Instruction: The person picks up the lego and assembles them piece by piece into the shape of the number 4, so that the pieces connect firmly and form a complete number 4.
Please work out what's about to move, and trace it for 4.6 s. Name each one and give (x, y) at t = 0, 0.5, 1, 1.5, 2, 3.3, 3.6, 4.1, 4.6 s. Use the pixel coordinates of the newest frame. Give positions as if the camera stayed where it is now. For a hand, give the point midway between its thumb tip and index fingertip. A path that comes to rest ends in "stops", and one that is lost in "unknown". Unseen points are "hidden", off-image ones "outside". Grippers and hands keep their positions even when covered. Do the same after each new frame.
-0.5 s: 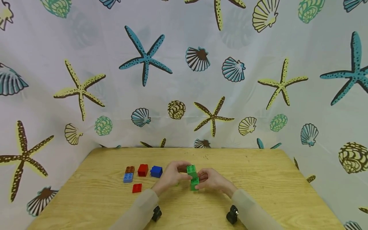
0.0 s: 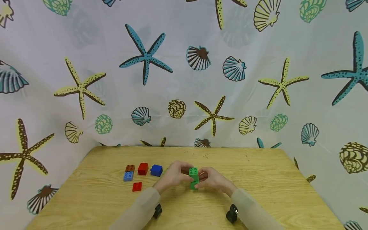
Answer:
long lime green lego plate: (175, 181) (175, 181) (175, 181) (175, 181) (175, 181) (175, 181) (175, 177) (175, 177) (176, 173)
left hand: (185, 169) (185, 170) (186, 170) (186, 170) (186, 168) (170, 168) (170, 170) (170, 171) (173, 167)
right hand: (185, 175) (185, 175) (185, 175) (184, 175) (186, 167) stops

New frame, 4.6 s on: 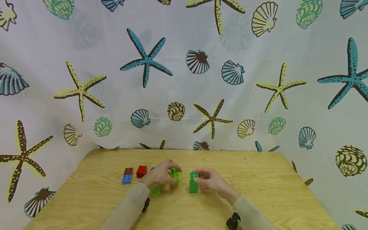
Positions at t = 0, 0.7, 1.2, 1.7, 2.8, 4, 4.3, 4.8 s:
long lime green lego plate: (175, 175) (178, 170) (182, 169) (188, 172) stops
left hand: (172, 170) (173, 163) (176, 165) (182, 165) (184, 167) stops

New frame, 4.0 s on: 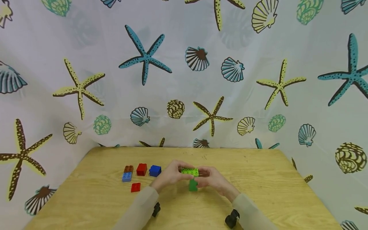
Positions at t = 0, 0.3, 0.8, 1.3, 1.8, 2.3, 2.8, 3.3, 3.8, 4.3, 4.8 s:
long lime green lego plate: (163, 176) (163, 176) (163, 176) (163, 176) (163, 176) (165, 175) (164, 178) (164, 179) (165, 178) (166, 177) (169, 170)
left hand: (185, 167) (185, 167) (184, 166) (171, 158) (161, 162) (161, 168) (160, 171) (160, 170) (161, 171) (162, 170) (164, 165)

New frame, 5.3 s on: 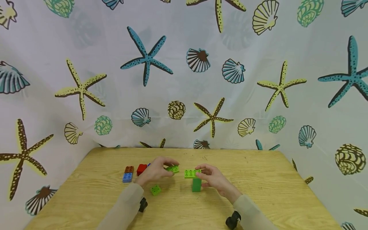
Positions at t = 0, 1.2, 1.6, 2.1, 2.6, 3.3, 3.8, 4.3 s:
long lime green lego plate: (172, 169) (182, 171) (184, 170) (185, 171) stops
left hand: (169, 163) (179, 165) (182, 165) (183, 164) (183, 163) stops

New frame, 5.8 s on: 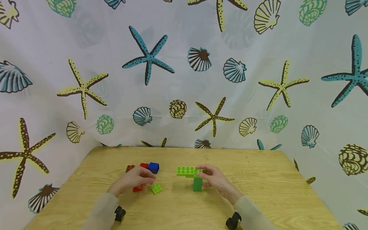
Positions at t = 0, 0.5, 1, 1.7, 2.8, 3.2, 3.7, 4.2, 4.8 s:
small flat red lego piece: (137, 188) (137, 188) (138, 187) (141, 180) (157, 171) (164, 169) (173, 171) (178, 175) (182, 176)
left hand: (149, 173) (139, 179) (137, 180) (140, 175) (154, 165) (161, 163) (168, 165) (174, 165) (175, 164)

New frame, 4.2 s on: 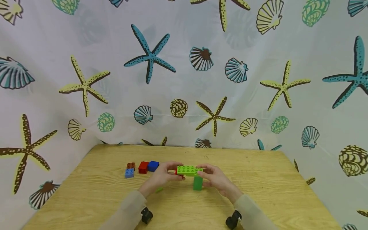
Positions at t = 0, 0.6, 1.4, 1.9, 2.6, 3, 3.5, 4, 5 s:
small square lime lego plate: (159, 190) (159, 190) (159, 190) (159, 190) (159, 190) (159, 190) (159, 190) (157, 187) (158, 181)
left hand: (174, 164) (176, 163) (174, 160) (174, 159) (160, 166) (155, 174) (154, 179) (153, 181) (154, 174)

